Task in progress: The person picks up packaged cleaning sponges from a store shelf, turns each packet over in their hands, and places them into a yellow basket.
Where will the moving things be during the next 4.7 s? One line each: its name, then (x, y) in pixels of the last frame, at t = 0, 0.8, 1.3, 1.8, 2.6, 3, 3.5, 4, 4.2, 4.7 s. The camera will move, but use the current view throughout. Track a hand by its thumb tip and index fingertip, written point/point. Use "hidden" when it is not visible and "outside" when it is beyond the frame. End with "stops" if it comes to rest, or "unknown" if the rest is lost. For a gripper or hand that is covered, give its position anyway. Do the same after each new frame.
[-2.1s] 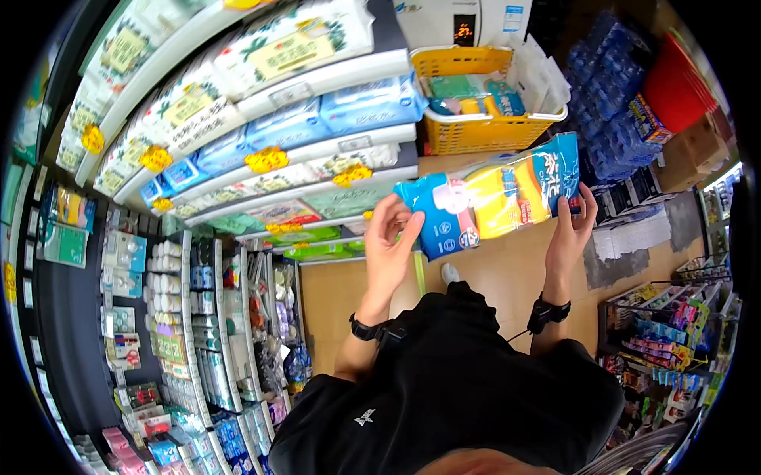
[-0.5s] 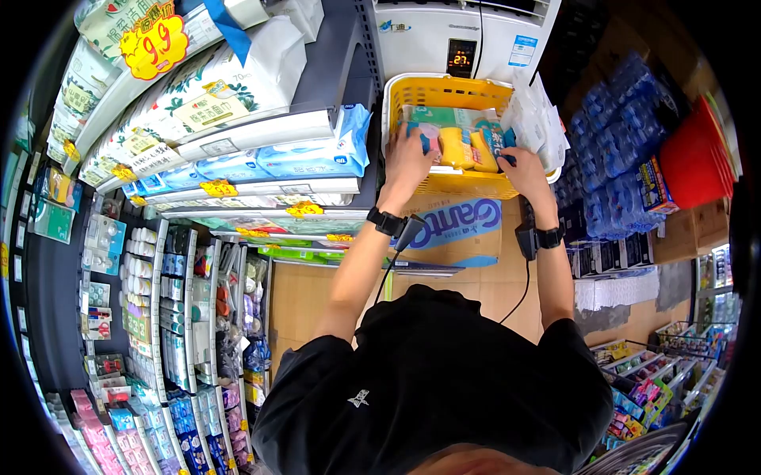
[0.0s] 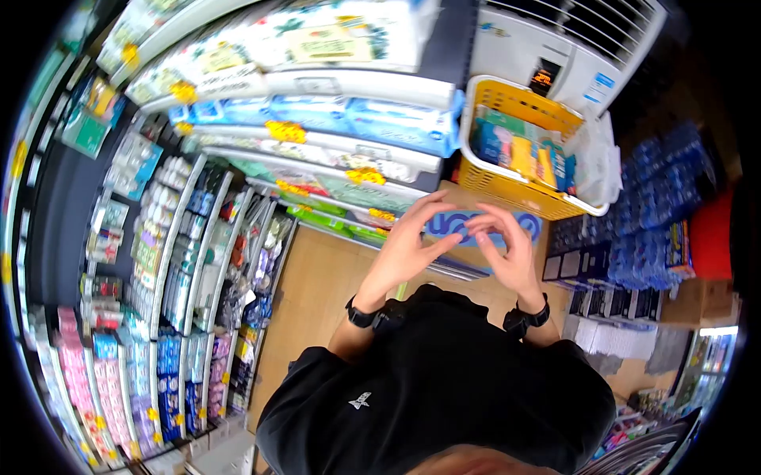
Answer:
left hand: (456, 239)/(453, 208) (199, 366)/(183, 354) (192, 312)/(181, 300) (166, 246)/(160, 240) (97, 165)/(94, 162) (86, 143)/(80, 152) (94, 139)/(87, 148) (86, 135)/(82, 137) stops
right hand: (478, 235)/(477, 209) (218, 347)/(204, 303) (202, 297)/(193, 255) (174, 208)/(171, 179) (154, 169)/(151, 149) (146, 158)/(145, 139) (153, 150)/(151, 133) (155, 154)/(152, 138) (156, 157)/(154, 141) (158, 162)/(156, 146)

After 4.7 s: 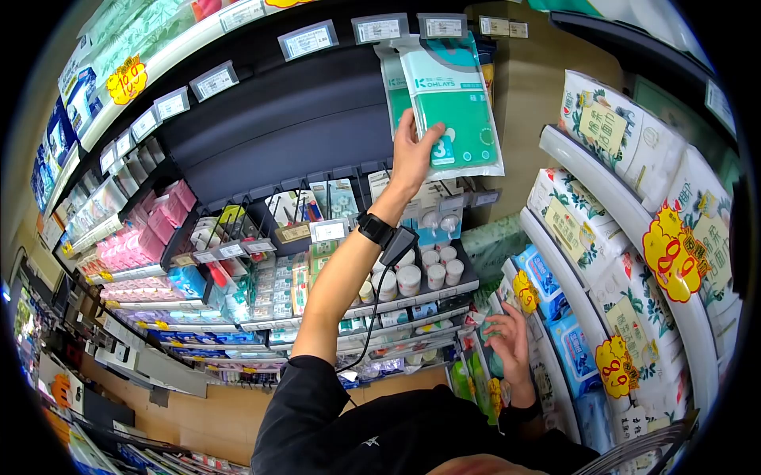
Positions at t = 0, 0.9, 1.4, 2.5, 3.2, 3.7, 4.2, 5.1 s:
green and white sponge packet: (449, 106) (455, 262) (430, 382) (430, 404) (426, 419) (441, 417) (431, 414) (430, 411)
left hand: (443, 128)/(435, 113) (441, 304)/(431, 273) unknown
right hand: (493, 339)/(505, 304) (499, 402)/(507, 367) (478, 434)/(486, 404) (463, 445)/(471, 425) (442, 455)/(452, 428) (476, 449)/(476, 424) (466, 438)/(472, 413) (467, 439)/(473, 413)

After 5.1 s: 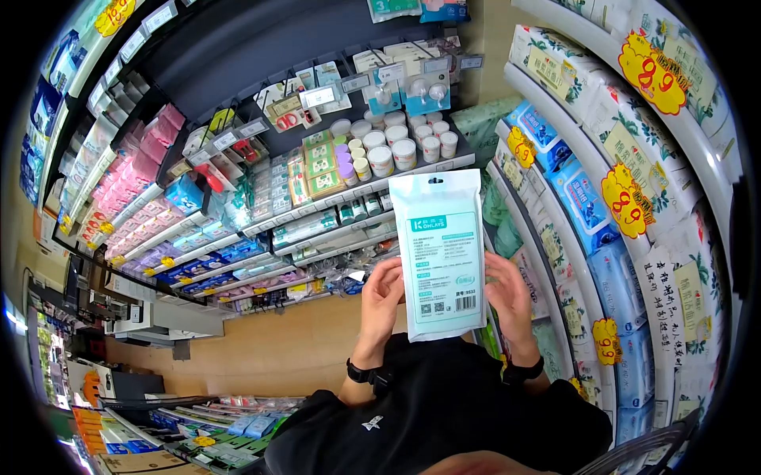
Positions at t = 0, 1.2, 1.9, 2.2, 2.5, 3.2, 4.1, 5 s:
blue and yellow sponge packet: hidden hidden hidden hidden hidden outside hidden (622, 474)
green and white sponge packet: (440, 255) (442, 289) (455, 319) (449, 358) (442, 424) outside outside (645, 455)
left hand: (404, 277)/(404, 263) (435, 300)/(424, 271) (418, 321)/(408, 297) (416, 349)/(414, 327) (412, 407)/(415, 381) outside outside (619, 470)/(631, 455)
right hand: (485, 287)/(486, 256) (455, 311)/(455, 279) (486, 330)/(483, 311) (480, 363)/(479, 344) (467, 423)/(472, 408) outside outside (646, 455)/(642, 450)

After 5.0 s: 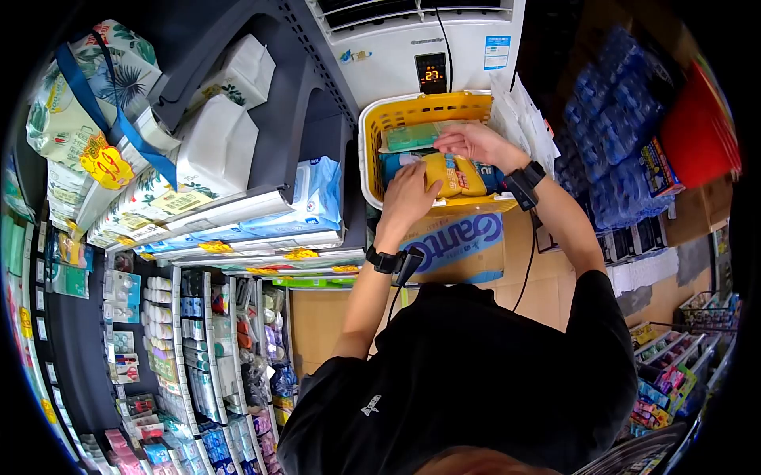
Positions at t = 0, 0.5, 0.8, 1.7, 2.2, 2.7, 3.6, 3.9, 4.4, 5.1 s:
green and white sponge packet: (428, 137) (429, 139) (425, 140) (429, 137) (433, 138) (432, 138) (275, 255) hidden hidden hidden
left hand: (437, 181)/(423, 162) (436, 183)/(425, 180) (437, 181)/(425, 178) (407, 147)/(403, 135) (398, 143)/(401, 139) (407, 149)/(399, 140) (248, 380)/(233, 362) (237, 434)/(222, 425) (211, 424)/(201, 415) (141, 360)/(135, 353)
right hand: (446, 129)/(436, 139) (439, 152)/(436, 145) (427, 154)/(424, 145) (441, 149)/(440, 134) (457, 159)/(466, 139) (461, 148)/(464, 141) (298, 380)/(265, 346) (247, 425)/(221, 401) (217, 416)/(200, 389) (154, 341)/(147, 325)

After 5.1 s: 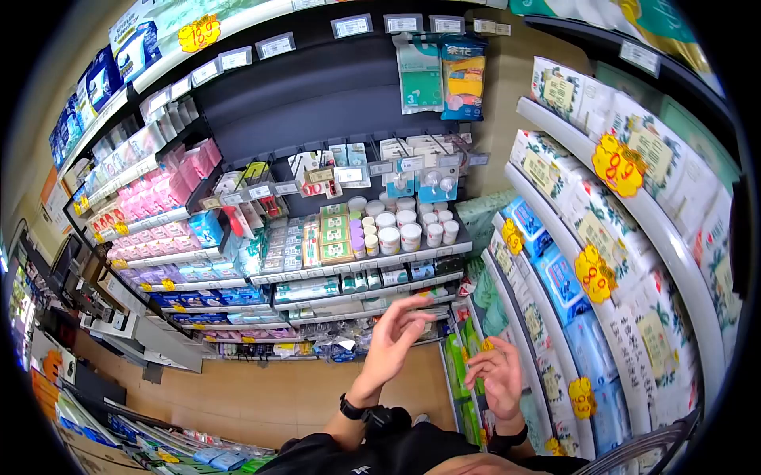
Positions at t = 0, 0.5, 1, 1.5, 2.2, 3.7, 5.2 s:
green and white sponge packet: (419, 75) (419, 75) (420, 74) (421, 76) (430, 79) (427, 211) (395, 374)
left hand: (422, 323)/(424, 300) (415, 121)/(413, 115) (415, 90)/(395, 83) (411, 91)/(406, 88) (416, 90)/(416, 90) (405, 239)/(409, 230) (376, 402)/(370, 378)
right hand: (488, 379)/(493, 337) (477, 281)/(482, 244) (477, 257)/(484, 230) (476, 250)/(481, 226) (481, 245)/(485, 225) (461, 261)/(466, 241) (432, 413)/(442, 385)

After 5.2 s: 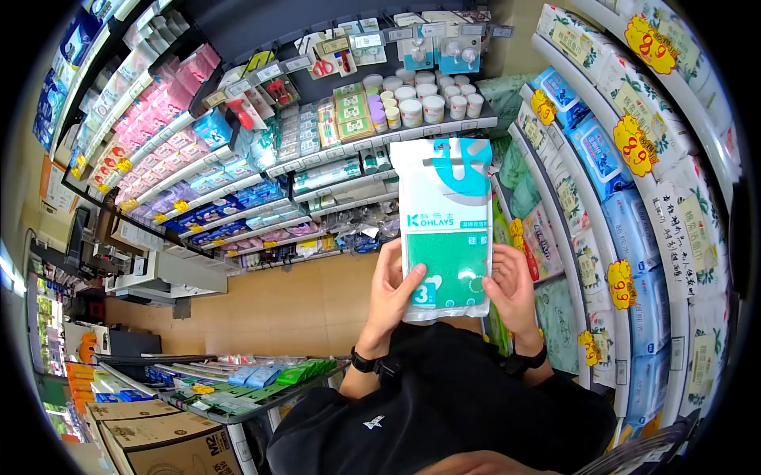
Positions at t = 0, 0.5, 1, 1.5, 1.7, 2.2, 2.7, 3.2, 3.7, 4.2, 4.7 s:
green and white sponge packet: (444, 229) (454, 242) (475, 248) (470, 252) (468, 251) (467, 253) (471, 256) (471, 257) (465, 276) (469, 281) (471, 296)
left hand: (423, 266)/(413, 239) (458, 295)/(443, 255) (444, 276)/(420, 242) (439, 275)/(438, 260) (439, 275)/(440, 262) (438, 277)/(438, 263) (436, 275)/(440, 263) (429, 275)/(438, 268) (459, 299)/(449, 262) (451, 297)/(437, 266) (444, 306)/(444, 287)
right hand: (485, 278)/(493, 245) (465, 292)/(472, 253) (491, 279)/(489, 256) (501, 280)/(509, 254) (501, 281)/(510, 254) (501, 285)/(506, 255) (504, 288)/(512, 258) (503, 290)/(512, 261) (485, 296)/(491, 265) (503, 287)/(494, 272) (503, 302)/(504, 283)

